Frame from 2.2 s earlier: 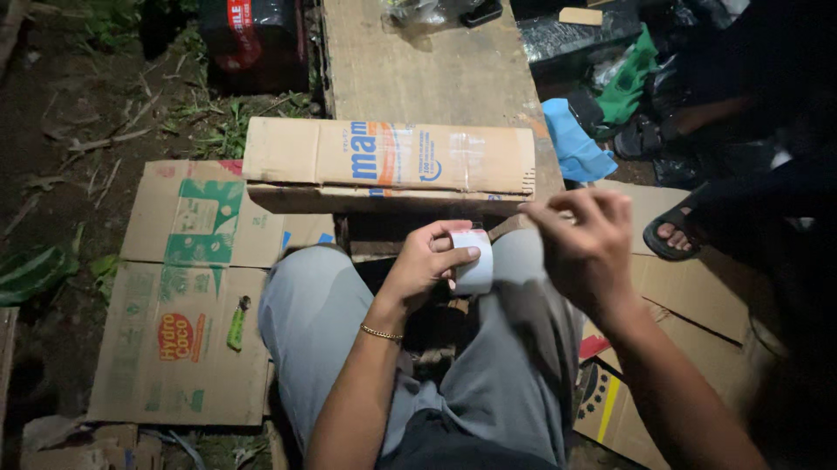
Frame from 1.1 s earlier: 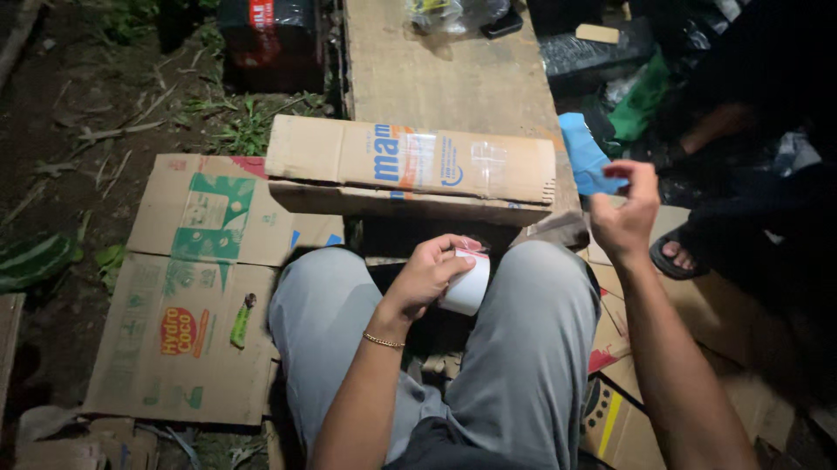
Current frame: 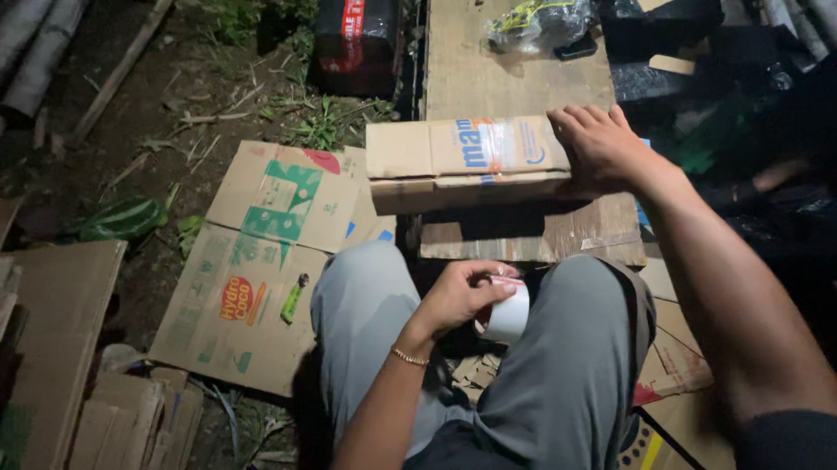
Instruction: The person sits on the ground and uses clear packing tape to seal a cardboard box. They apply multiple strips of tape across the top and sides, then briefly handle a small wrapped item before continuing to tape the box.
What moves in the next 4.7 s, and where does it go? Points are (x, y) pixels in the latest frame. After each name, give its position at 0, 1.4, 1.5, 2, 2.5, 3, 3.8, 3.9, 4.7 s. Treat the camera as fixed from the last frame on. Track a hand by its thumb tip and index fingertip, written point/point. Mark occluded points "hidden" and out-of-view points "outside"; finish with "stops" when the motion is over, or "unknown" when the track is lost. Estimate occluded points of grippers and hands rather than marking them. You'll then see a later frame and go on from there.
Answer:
long cardboard box with blue and orange print: (487, 159) (518, 195) (518, 195) (518, 195) (518, 195) (518, 195) (518, 195) (518, 195) (526, 198)
roll of clear packing tape: (504, 309) (500, 320) (490, 323) (426, 306) (415, 363) (449, 381) (481, 239) (473, 225) (475, 215)
left hand: (509, 290)/(512, 281) (500, 325)/(499, 300) (488, 327)/(489, 301) (436, 306)/(429, 298) (418, 322)/(410, 318) (410, 306)/(401, 303) (443, 143)/(435, 151) (442, 142)/(434, 153) (445, 176)/(437, 186)
right hand: (553, 194)/(551, 112) (532, 336)/(502, 323) (492, 380)/(483, 344) (555, 353)/(586, 310) (434, 408)/(435, 386) (438, 376)/(449, 393) (473, 270)/(499, 238) (464, 252)/(484, 220) (468, 238)/(487, 204)

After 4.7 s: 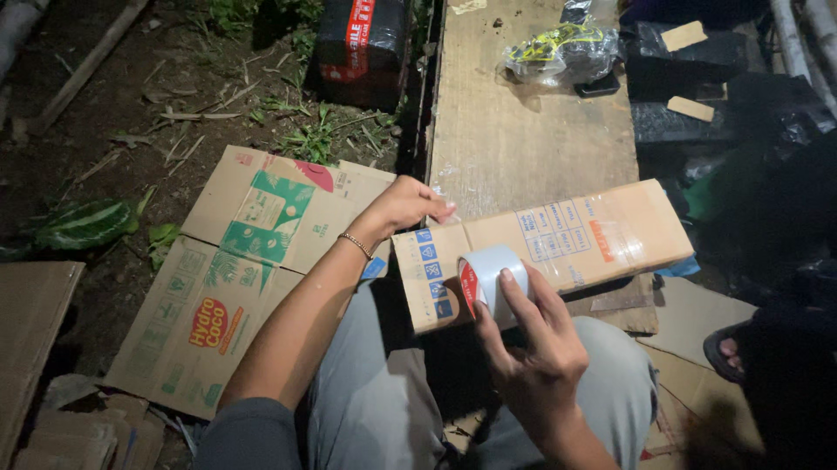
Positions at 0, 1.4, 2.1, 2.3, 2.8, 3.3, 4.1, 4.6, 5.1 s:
long cardboard box with blue and orange print: (541, 253) (537, 254) (545, 258) (546, 257) (548, 259) (560, 271) (555, 273) (567, 283) (567, 279)
roll of clear packing tape: (493, 283) (483, 280) (495, 359) (494, 363) (483, 352) (482, 343) (478, 335) (510, 323) (492, 267)
left hand: (452, 209)/(442, 217) (561, 205)/(558, 208) (562, 238)/(581, 202) (562, 241)/(586, 205) (563, 241)/(585, 206) (551, 202)/(503, 213) (521, 301)/(518, 194) (540, 266)/(524, 258) (457, 313)/(436, 211)
right hand: (482, 306)/(507, 274) (491, 292)/(487, 275) (511, 343)/(485, 353) (509, 347)/(487, 358) (500, 347)/(481, 357) (495, 339)/(478, 340) (490, 326)/(471, 331) (515, 291)/(495, 303) (501, 218)/(496, 253)

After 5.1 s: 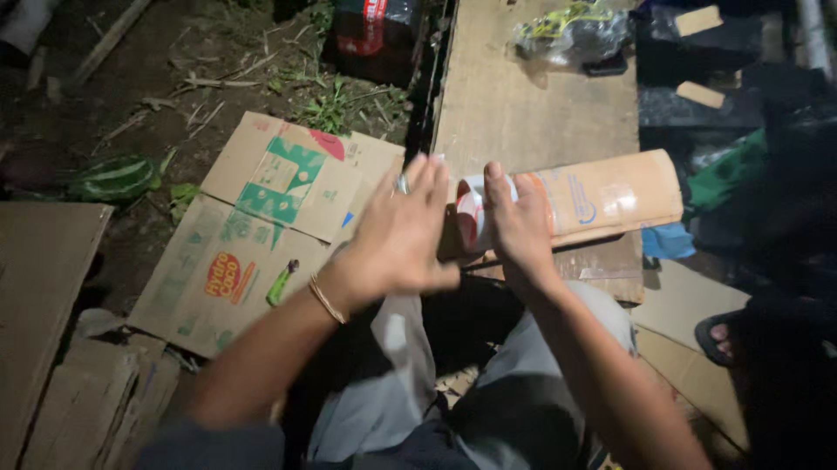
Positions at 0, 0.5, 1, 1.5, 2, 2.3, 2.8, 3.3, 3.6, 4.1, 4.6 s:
long cardboard box with blue and orange print: (543, 206) (537, 195) (532, 195) (529, 196) (533, 193) (529, 196) (542, 214) (538, 199) (544, 194) (540, 183) (537, 182)
roll of clear packing tape: (481, 213) (469, 196) (487, 227) (485, 254) (478, 282) (470, 283) (489, 272) (480, 231) (481, 206) (474, 179) (476, 173)
left hand: (448, 259)/(430, 159) (450, 268)/(424, 175) (448, 250)/(422, 171) (433, 256)/(423, 166) (448, 257)/(426, 169) (449, 256)/(427, 177) (448, 246)/(439, 152) (445, 209)/(485, 163) (453, 200)/(477, 165) (435, 256)/(433, 140) (424, 230)/(433, 151)
right hand: (491, 164)/(487, 201) (482, 163)/(466, 186) (489, 211)/(481, 218) (504, 231)/(477, 238) (488, 271)/(472, 279) (478, 269)/(465, 277) (493, 241)/(473, 257) (483, 185)/(460, 208) (487, 167)/(466, 189) (475, 133)/(460, 156) (493, 152)/(473, 165)

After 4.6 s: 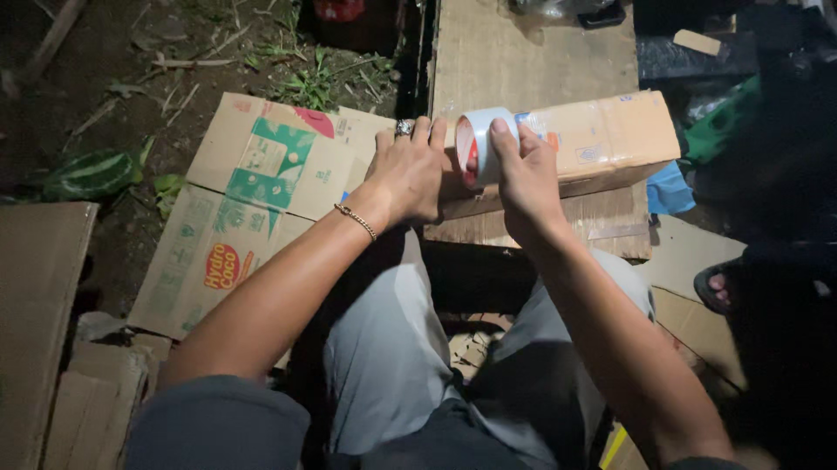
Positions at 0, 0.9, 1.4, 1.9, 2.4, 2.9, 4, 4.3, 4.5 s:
long cardboard box with blue and orange print: (543, 154) (535, 148) (540, 173) (545, 147) (541, 144) (531, 148) (539, 163) (550, 181) (543, 176)
roll of clear packing tape: (483, 148) (474, 239) (484, 217) (476, 160) (472, 150) (482, 176) (478, 226) (488, 214) (483, 175)
left hand: (429, 210)/(434, 127) (434, 211)/(434, 119) (433, 201)/(432, 186) (438, 177)/(433, 125) (431, 194)/(431, 109) (427, 190)/(427, 128) (447, 206)/(436, 141) (441, 196)/(437, 179) (448, 176)/(444, 175)
right hand: (500, 124)/(479, 139) (486, 218)/(474, 230) (485, 179)/(472, 203) (480, 100)/(463, 144) (474, 103)/(459, 131) (496, 140)/(489, 164) (489, 193)/(477, 211) (487, 183)/(473, 195) (472, 167)/(473, 154)

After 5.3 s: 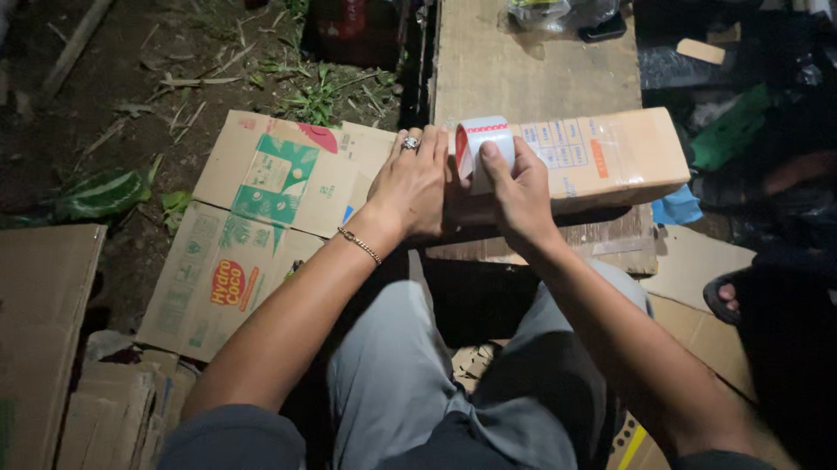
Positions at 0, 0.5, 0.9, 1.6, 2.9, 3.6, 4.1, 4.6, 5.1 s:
long cardboard box with blue and orange print: (547, 166) (543, 163) (544, 171) (549, 180) (548, 146) (550, 154) (542, 152) (545, 163) (536, 150)
roll of clear packing tape: (483, 153) (488, 233) (482, 257) (505, 201) (490, 231) (483, 146) (486, 135) (476, 242) (478, 232)
left hand: (446, 215)/(439, 131) (453, 222)/(437, 125) (449, 228)/(439, 130) (457, 192)/(430, 179) (450, 215)/(445, 124) (442, 192)/(436, 123) (435, 184)/(443, 120) (443, 212)/(449, 119) (435, 202)/(491, 140)
right hand: (486, 148)/(476, 152) (492, 203)/(472, 216) (489, 233)/(476, 245) (502, 165)/(491, 178) (491, 211)/(485, 224) (485, 86)/(480, 132) (502, 139)/(499, 155) (479, 222)/(475, 237) (579, 216)/(581, 208)

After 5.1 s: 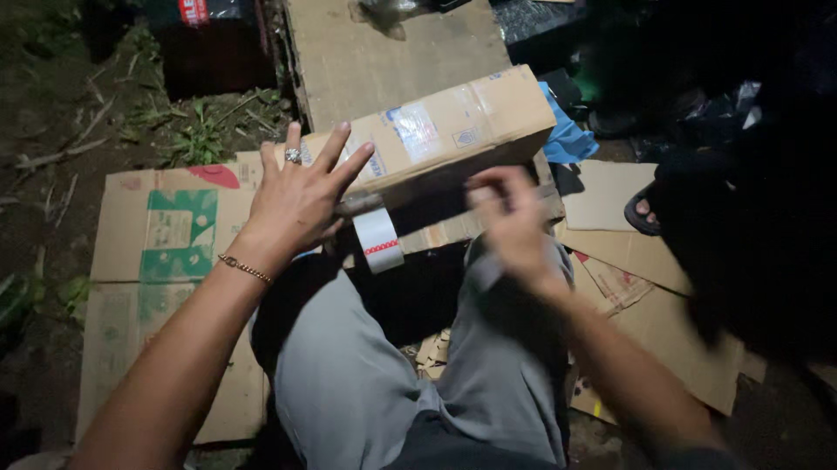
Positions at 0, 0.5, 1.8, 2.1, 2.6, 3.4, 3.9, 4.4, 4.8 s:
long cardboard box with blue and orange print: (418, 144) (423, 151) (423, 151) (423, 151) (423, 151) (423, 151) (423, 151) (417, 139) (414, 106)
roll of clear packing tape: (378, 240) (378, 240) (386, 259) (386, 261) (402, 297) (415, 259) (421, 227) (421, 230) (411, 222)
left hand: (340, 220)/(372, 145) (349, 239)/(317, 190) (398, 247)/(393, 220) (396, 248)/(391, 223) (411, 292)/(415, 269) (410, 295)/(423, 257) (422, 260)/(459, 227) (438, 260)/(446, 235) (425, 254)/(441, 228)
right hand: (480, 195)/(481, 186) (553, 206)/(569, 187) (490, 216)/(504, 209) (457, 203)/(482, 195) (339, 227)/(326, 132) (466, 132)/(474, 113) (564, 99)/(585, 85) (446, 183)/(384, 103) (429, 150)/(385, 73)

